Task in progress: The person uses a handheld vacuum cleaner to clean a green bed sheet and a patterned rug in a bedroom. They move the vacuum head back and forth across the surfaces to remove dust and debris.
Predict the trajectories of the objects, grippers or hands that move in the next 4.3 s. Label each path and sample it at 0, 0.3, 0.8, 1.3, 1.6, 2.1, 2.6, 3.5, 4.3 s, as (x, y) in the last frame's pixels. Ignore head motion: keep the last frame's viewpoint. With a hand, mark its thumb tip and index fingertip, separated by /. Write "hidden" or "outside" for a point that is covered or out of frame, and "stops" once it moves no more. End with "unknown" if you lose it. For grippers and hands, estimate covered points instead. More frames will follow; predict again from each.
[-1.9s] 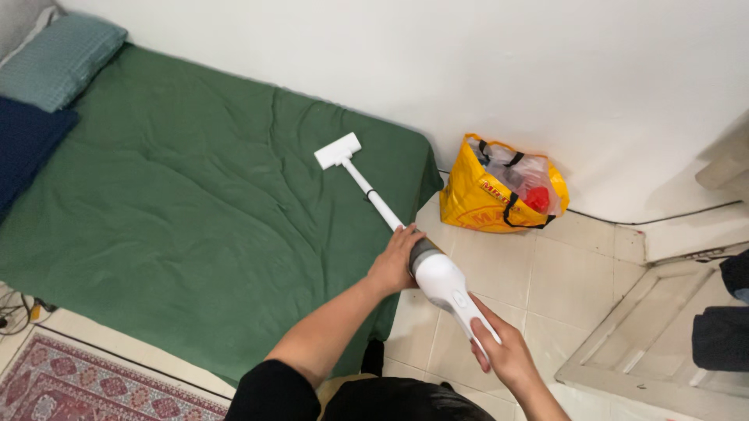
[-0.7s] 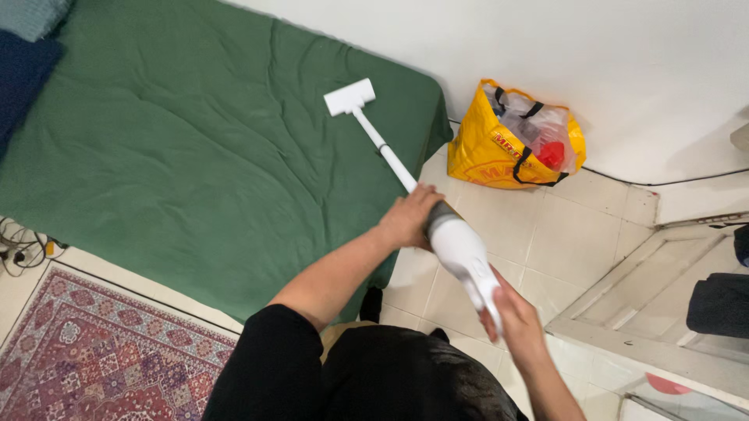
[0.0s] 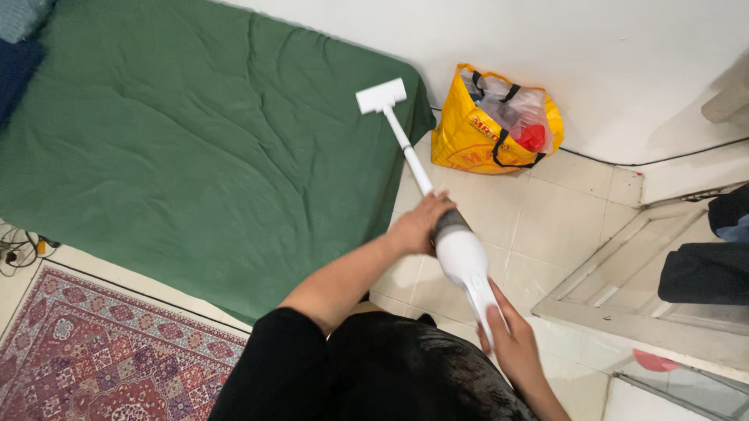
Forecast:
white handheld stick vacuum cleaner: (451, 227) (441, 189) (484, 296) (413, 259) (419, 257) (523, 272) (546, 287) (559, 329) outside
left hand: (439, 258)/(455, 203) (432, 222)/(443, 166) (467, 321)/(479, 261) (412, 282)/(408, 235) (421, 280)/(409, 233) (536, 303)/(505, 261) (555, 312)/(523, 273) (563, 343)/(530, 315) outside/(462, 404)
right hand: (491, 308)/(489, 283) (473, 257)/(473, 235) (592, 385)/(565, 345) (488, 307)/(468, 280) (502, 297)/(478, 275) (646, 264)/(605, 251) (655, 277)/(612, 269) (667, 304)/(625, 300) (583, 418)/(548, 409)

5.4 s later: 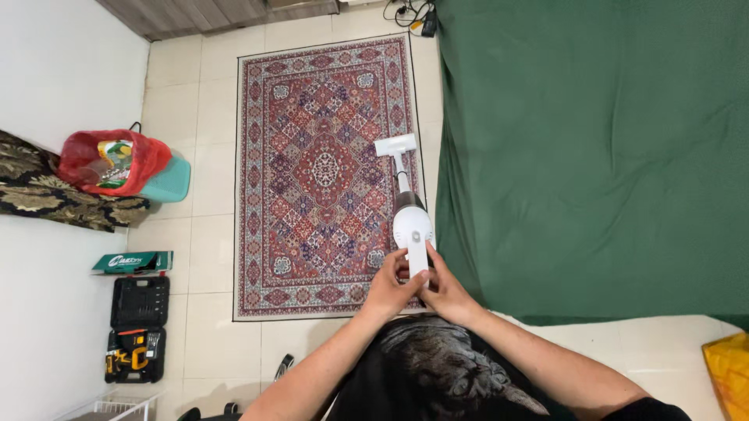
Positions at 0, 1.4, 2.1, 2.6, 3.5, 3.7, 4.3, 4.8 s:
white handheld stick vacuum cleaner: (408, 208) (370, 99) (375, 51) (376, 34) (398, 64) (388, 59) (359, 29) (367, 53)
left hand: (425, 277)/(406, 252) (357, 130)/(353, 124) (367, 75)/(363, 74) (369, 59)/(364, 61) (407, 104)/(427, 111) (401, 99)/(417, 99) (367, 69)/(369, 75) (379, 100)/(376, 81)
right hand: (417, 289)/(427, 244) (387, 170)/(388, 167) (380, 123)/(388, 101) (390, 124)/(396, 107) (416, 113)/(418, 82) (409, 106)/(416, 85) (371, 88)/(371, 93) (383, 97)/(381, 111)

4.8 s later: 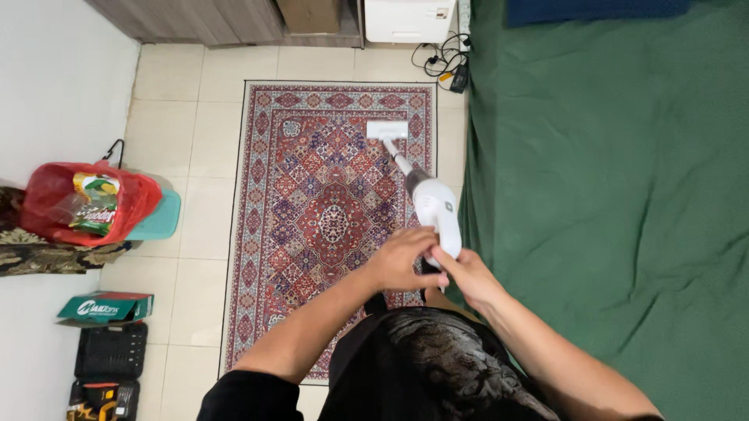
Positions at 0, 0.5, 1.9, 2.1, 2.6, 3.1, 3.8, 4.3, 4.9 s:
white handheld stick vacuum cleaner: (420, 184) (419, 204) (401, 208) (407, 210) (398, 184) (364, 144) (359, 130) (368, 160) (335, 89)
left hand: (443, 284)/(436, 243) (459, 313)/(464, 265) (418, 288)/(427, 277) (426, 284)/(435, 260) (431, 250)/(433, 228) (406, 224)/(381, 190) (390, 206)/(366, 164) (396, 223)/(382, 182) (396, 188)/(370, 167)
right hand: (436, 251)/(427, 255) (451, 276)/(446, 264) (425, 278)/(426, 290) (440, 280)/(432, 274) (432, 246)/(429, 232) (386, 203)/(387, 201) (383, 176)/(386, 169) (408, 229)/(407, 219) (363, 134)/(365, 135)

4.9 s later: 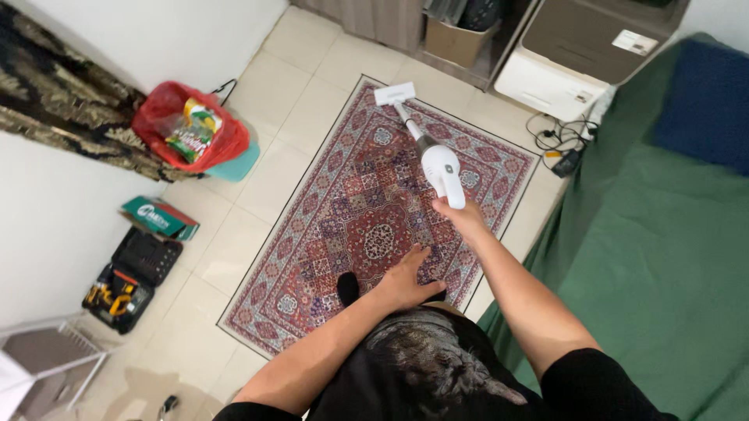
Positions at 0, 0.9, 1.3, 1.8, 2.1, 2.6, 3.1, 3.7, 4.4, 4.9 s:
white handheld stick vacuum cleaner: (428, 147) (487, 230) (445, 181) (434, 129) (453, 109) (574, 129) (535, 90) (489, 97) (564, 87) (481, 105)
left hand: (443, 287)/(427, 247) (522, 294)/(506, 270) (514, 231)/(493, 195) (511, 185)/(478, 154) (530, 168)/(491, 138) (593, 137)/(547, 121) (601, 122)/(550, 113) (593, 123)/(544, 116) (607, 110)/(565, 95) (588, 117)/(539, 109)
right hand: (436, 204)/(438, 203) (545, 317)/(533, 305) (499, 253)/(491, 232) (486, 185)/(477, 163) (500, 146)/(497, 150) (698, 163)/(690, 162) (631, 103)/(616, 98) (546, 116)/(541, 122) (678, 86)/(669, 90) (557, 112)/(546, 111)

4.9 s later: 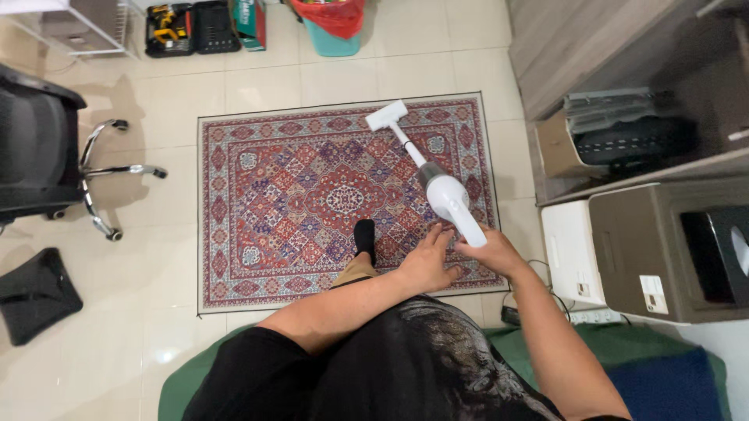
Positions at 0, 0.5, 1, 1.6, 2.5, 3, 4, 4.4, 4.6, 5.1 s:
white handheld stick vacuum cleaner: (433, 179) (425, 192) (481, 261) (407, 185) (408, 243) (317, 174) (280, 220) (280, 181) (277, 171) (272, 210)
left hand: (458, 273)/(448, 228) (451, 274)/(450, 222) (478, 300)/(481, 249) (424, 251)/(423, 213) (420, 302)/(443, 245) (330, 217)/(325, 168) (308, 247)/(304, 211) (301, 211)/(295, 173) (294, 194)/(294, 167) (292, 233)/(290, 207)
right hand: (459, 248)/(462, 241) (449, 254)/(446, 249) (533, 349)/(530, 344) (433, 244)/(427, 247) (464, 322)/(464, 341) (342, 227)/(331, 238) (268, 262)/(277, 236) (281, 225)/(287, 189) (273, 208)/(280, 176) (270, 251)/(272, 214)

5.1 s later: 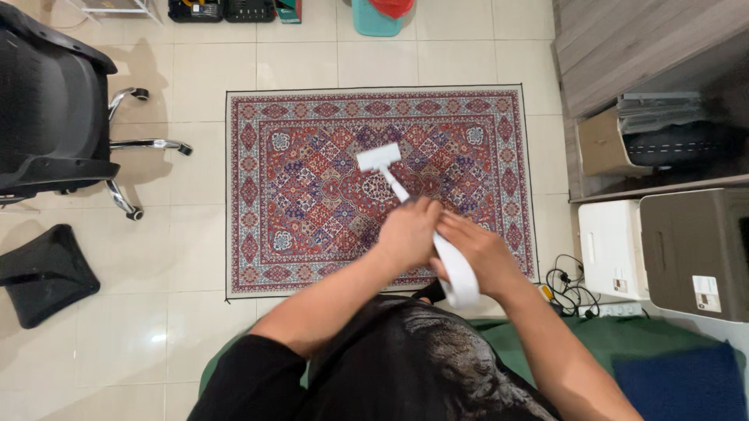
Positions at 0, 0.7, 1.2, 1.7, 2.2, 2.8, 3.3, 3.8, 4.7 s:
white handheld stick vacuum cleaner: (424, 215) (396, 180) (393, 133) (413, 195) (350, 155) (323, 151) (328, 167) (301, 133) (298, 145)
left hand: (432, 237)/(433, 211) (416, 211)/(418, 181) (408, 169)/(409, 137) (434, 222)/(430, 190) (375, 183)/(377, 156) (346, 180)/(346, 151) (361, 196)/(353, 170) (328, 165)/(326, 133) (333, 172)/(322, 142)
right hand: (435, 259)/(439, 221) (408, 236)/(413, 199) (396, 183)/(407, 143) (431, 225)/(432, 191) (364, 196)/(365, 165) (329, 189)/(339, 153) (344, 207)/(344, 175) (313, 178)/(315, 144) (327, 182)/(324, 146)

